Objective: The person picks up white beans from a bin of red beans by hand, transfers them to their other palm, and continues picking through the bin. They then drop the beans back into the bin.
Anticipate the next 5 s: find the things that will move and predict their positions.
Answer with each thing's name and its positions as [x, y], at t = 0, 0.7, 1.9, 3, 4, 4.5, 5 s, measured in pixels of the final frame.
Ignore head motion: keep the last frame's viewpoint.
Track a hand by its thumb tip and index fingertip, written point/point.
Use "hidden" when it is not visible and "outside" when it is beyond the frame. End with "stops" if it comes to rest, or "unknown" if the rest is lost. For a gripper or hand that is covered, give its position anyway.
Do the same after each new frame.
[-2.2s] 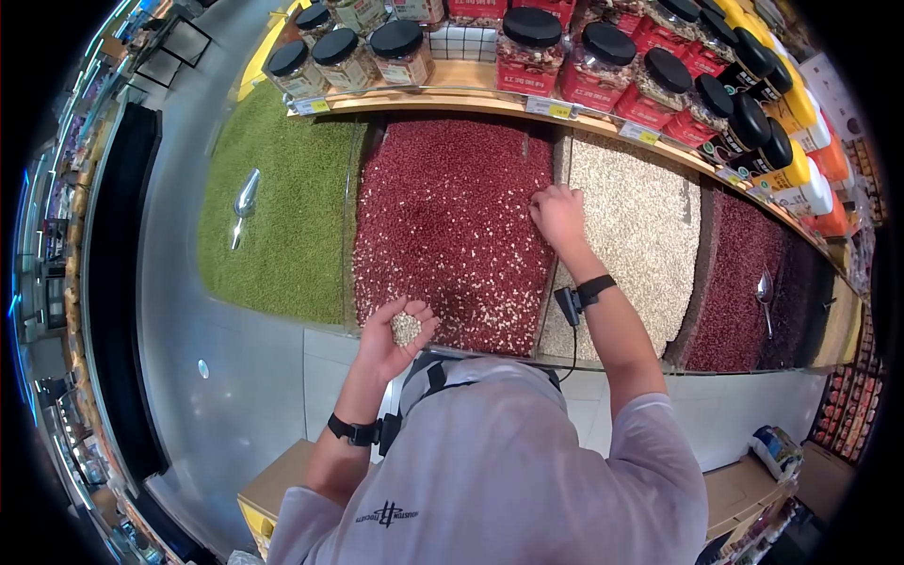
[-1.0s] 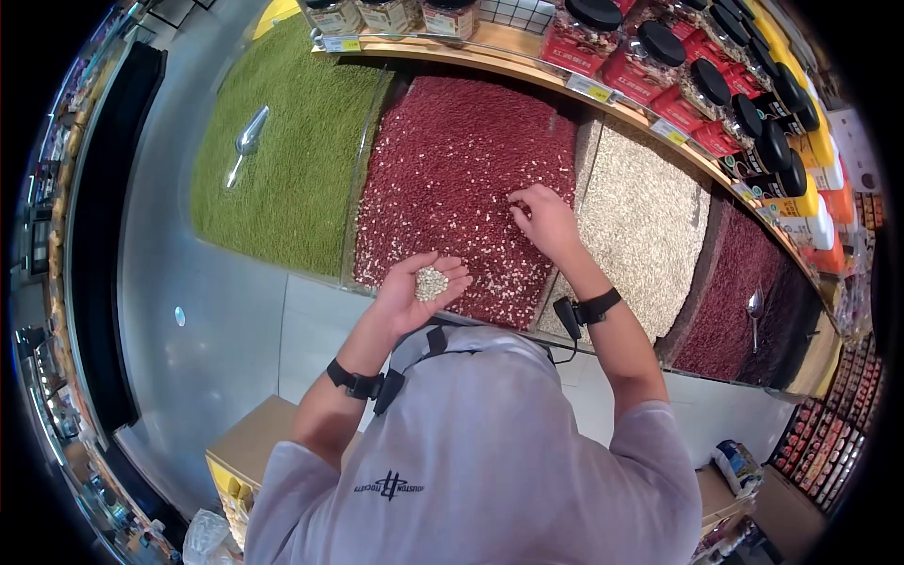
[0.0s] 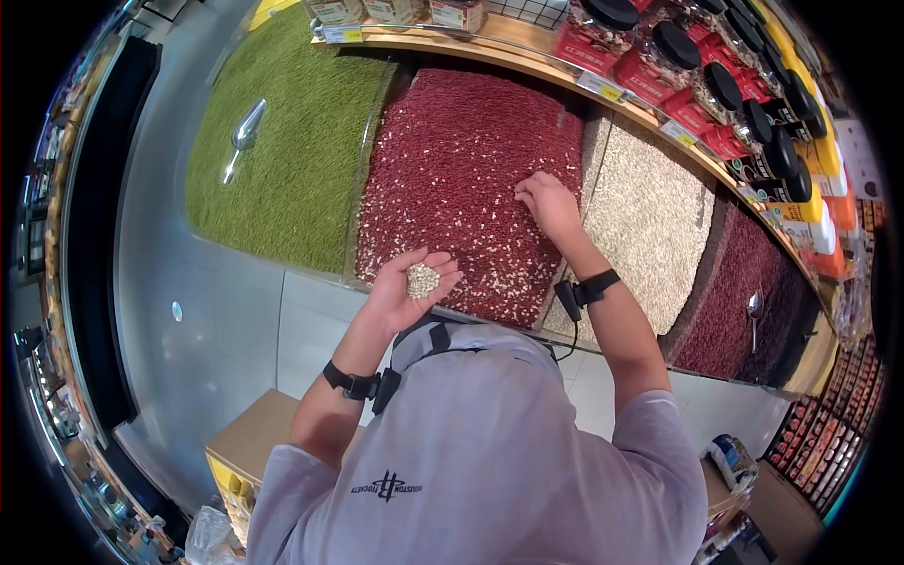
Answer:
left hand: [422, 245]/[439, 254] [438, 244]/[459, 254] [414, 240]/[433, 248] [427, 239]/[450, 248] [408, 245]/[427, 253] [418, 244]/[437, 252] [430, 241]/[453, 251]
right hand: [520, 192]/[522, 187] [529, 200]/[531, 193] [494, 201]/[498, 196] [464, 245]/[460, 233] [499, 195]/[500, 190] [498, 207]/[500, 201] [513, 200]/[515, 194]

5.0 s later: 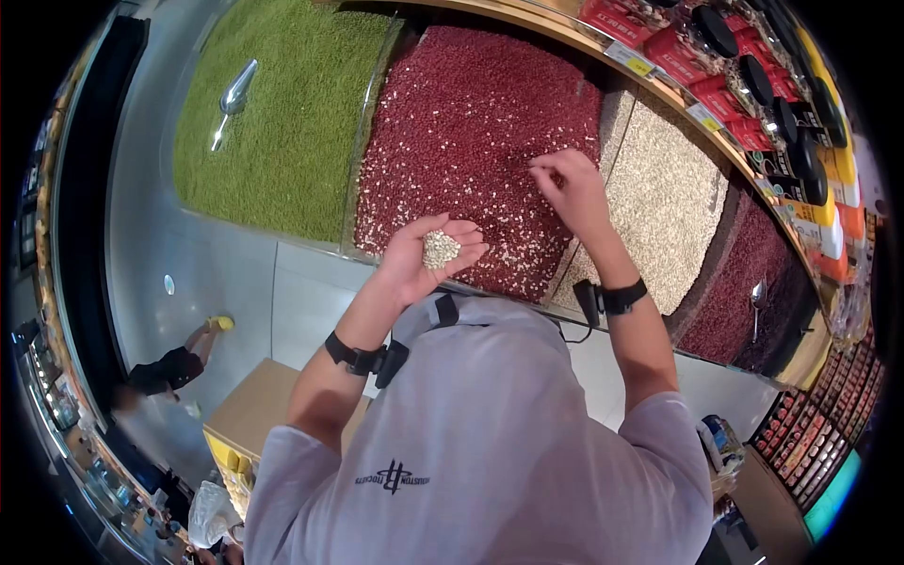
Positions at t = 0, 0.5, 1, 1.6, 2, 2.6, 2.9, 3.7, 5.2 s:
handful of white beans: [439, 250] [431, 247] [430, 245] [448, 248] [466, 253] [465, 257] [462, 255] [465, 249] [461, 265]
left hand: [443, 212]/[468, 224] [434, 210]/[456, 221] [433, 209]/[454, 220] [452, 211]/[474, 224] [469, 212]/[494, 224] [467, 221]/[501, 223] [467, 222]/[492, 219] [464, 208]/[490, 221] [465, 226]/[486, 238]
right hand: [535, 171]/[537, 164] [537, 163]/[541, 153] [534, 161]/[537, 155] [547, 165]/[542, 168] [505, 246]/[502, 232] [582, 214]/[579, 208] [584, 209]/[584, 204] [555, 204]/[561, 201] [554, 196]/[564, 183]

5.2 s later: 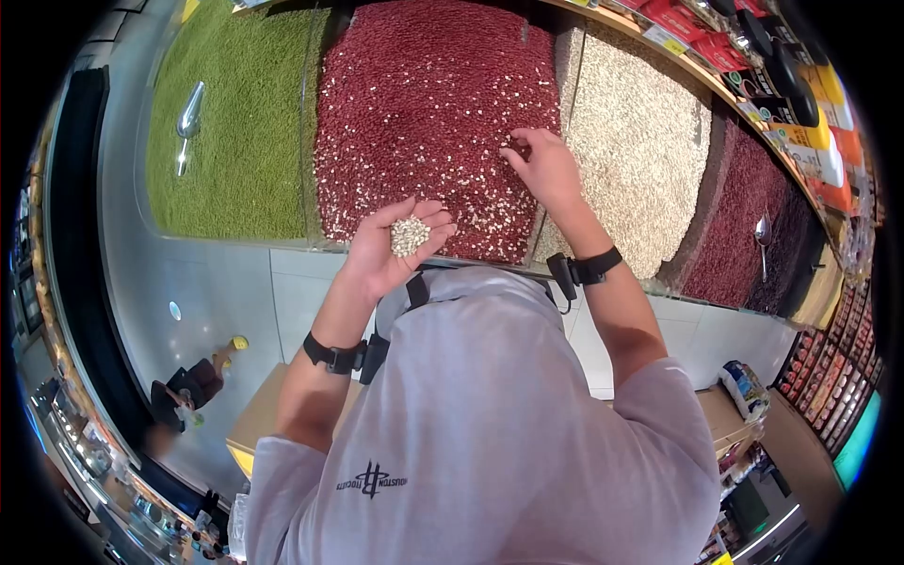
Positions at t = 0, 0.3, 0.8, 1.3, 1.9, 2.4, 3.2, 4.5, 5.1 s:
handful of white beans: [410, 236] [399, 234] [399, 231] [400, 240] [398, 242] [397, 240] [398, 236] [392, 240] [389, 237]
left hand: [407, 195]/[431, 203] [397, 194]/[419, 201] [396, 192]/[420, 200] [396, 202]/[419, 209] [394, 204]/[416, 213] [392, 201]/[415, 208] [395, 197]/[418, 202] [387, 203]/[413, 207] [384, 199]/[409, 204]
right hand: [508, 147]/[518, 132] [500, 143]/[508, 129] [507, 141]/[502, 137] [506, 138]/[491, 140] [515, 143]/[490, 136] [511, 134]/[487, 134] [503, 147]/[482, 131] [509, 172]/[476, 126] [496, 166]/[466, 134]

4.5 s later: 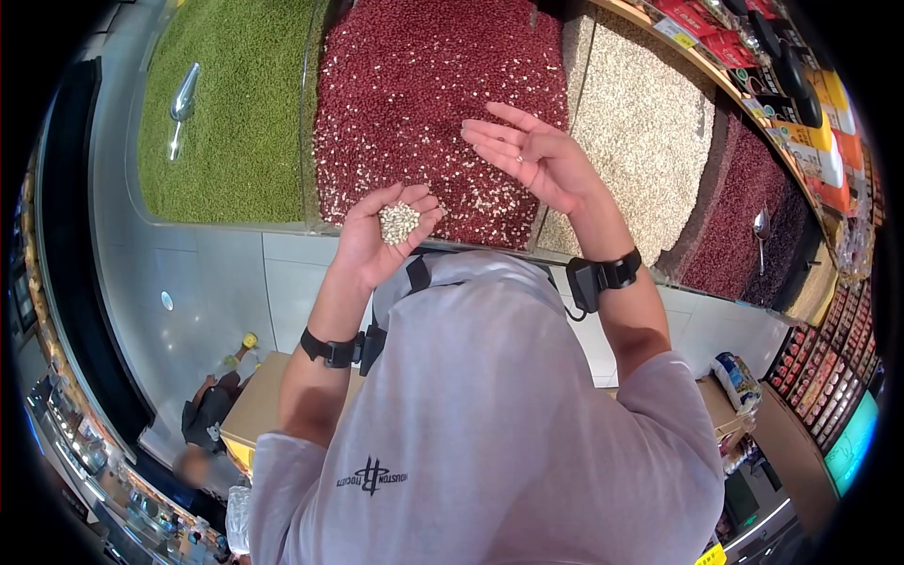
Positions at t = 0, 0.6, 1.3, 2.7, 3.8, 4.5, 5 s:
handful of white beans: [398, 222] [395, 218] [392, 216] [390, 213] [399, 204] [398, 186] [404, 195]
left hand: [394, 183]/[421, 187] [391, 178]/[418, 184] [388, 176]/[414, 180] [386, 172]/[414, 176] [392, 163]/[422, 168] [394, 147]/[419, 150] unknown
right hand: [523, 153]/[489, 106] [510, 147]/[479, 114] [520, 143]/[482, 106] [521, 125]/[481, 105] [526, 103]/[525, 95] [511, 109]/[509, 100] [511, 106]/[510, 101]

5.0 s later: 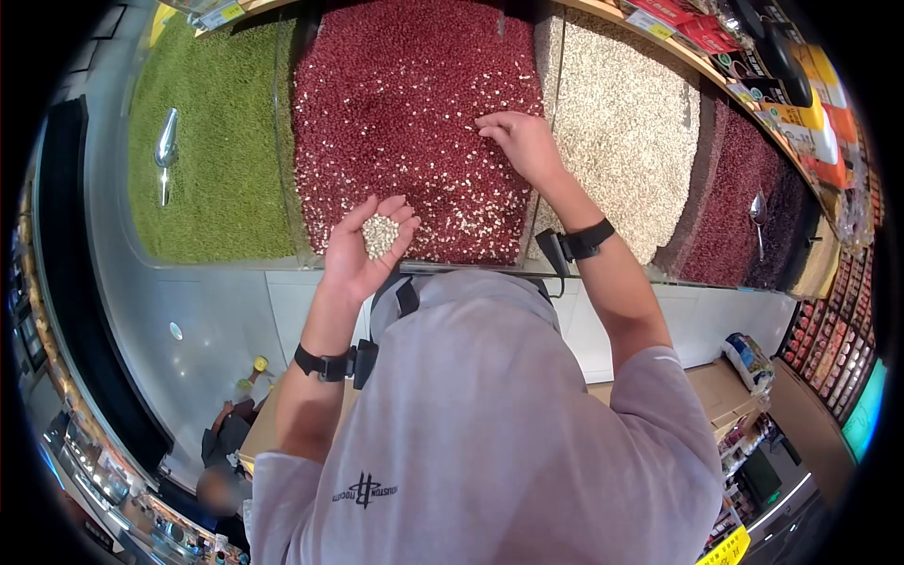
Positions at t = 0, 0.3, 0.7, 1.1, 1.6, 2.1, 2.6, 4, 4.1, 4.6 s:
handful of white beans: [383, 235] [386, 240] [401, 237] [417, 208] [385, 197] [368, 199] [377, 208] [380, 221] [379, 223] [364, 231]
right hand: [483, 127]/[483, 120] [483, 130]/[486, 125] [478, 136]/[480, 134] [437, 190]/[427, 172] [529, 46]/[524, 46] [528, 59]/[530, 56] [529, 58]/[515, 52] [517, 105]/[498, 93] [514, 106]/[498, 92] [496, 115]/[502, 105]

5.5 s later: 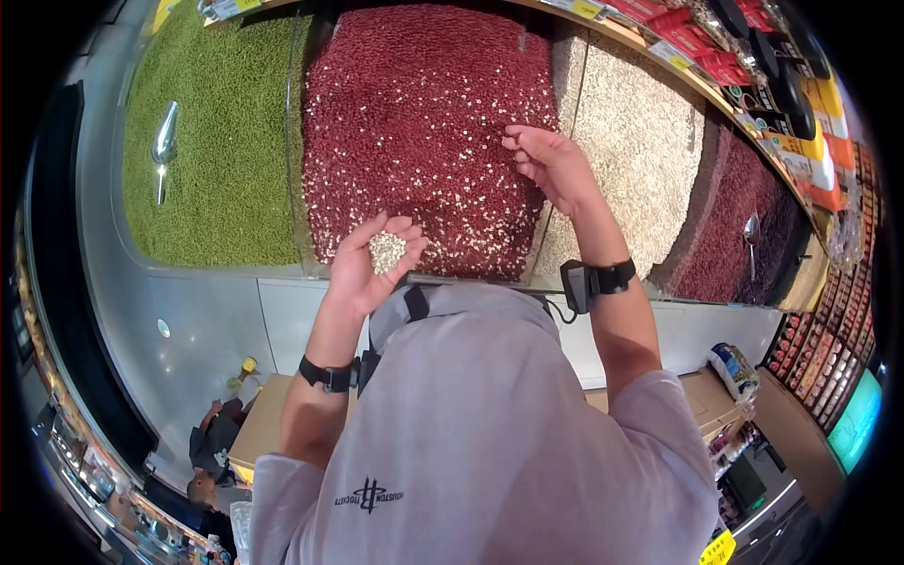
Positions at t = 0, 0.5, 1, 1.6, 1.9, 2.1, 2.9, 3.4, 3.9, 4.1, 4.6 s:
handful of white beans: [386, 251] [393, 270] [385, 281] [381, 283] [400, 266] [406, 262] [357, 273] [362, 268] [383, 273] [394, 272] [405, 283]
left hand: [380, 211]/[401, 218] [386, 229]/[407, 237] [375, 240]/[399, 249] [374, 242]/[396, 250] [392, 225]/[425, 228] [394, 223]/[420, 227] [348, 232]/[369, 243] [351, 227]/[370, 240] [376, 230]/[394, 244] [389, 230]/[407, 242] [401, 240]/[417, 256]
right hand: [521, 133]/[508, 128] [515, 156]/[511, 147] [515, 148]/[503, 143] [518, 147]/[488, 154] [449, 230]/[421, 229] [437, 272]/[412, 249] [459, 160]/[458, 150] [456, 161]/[457, 153] [502, 142]/[488, 143] [518, 148]/[499, 157] [518, 205]/[516, 193]

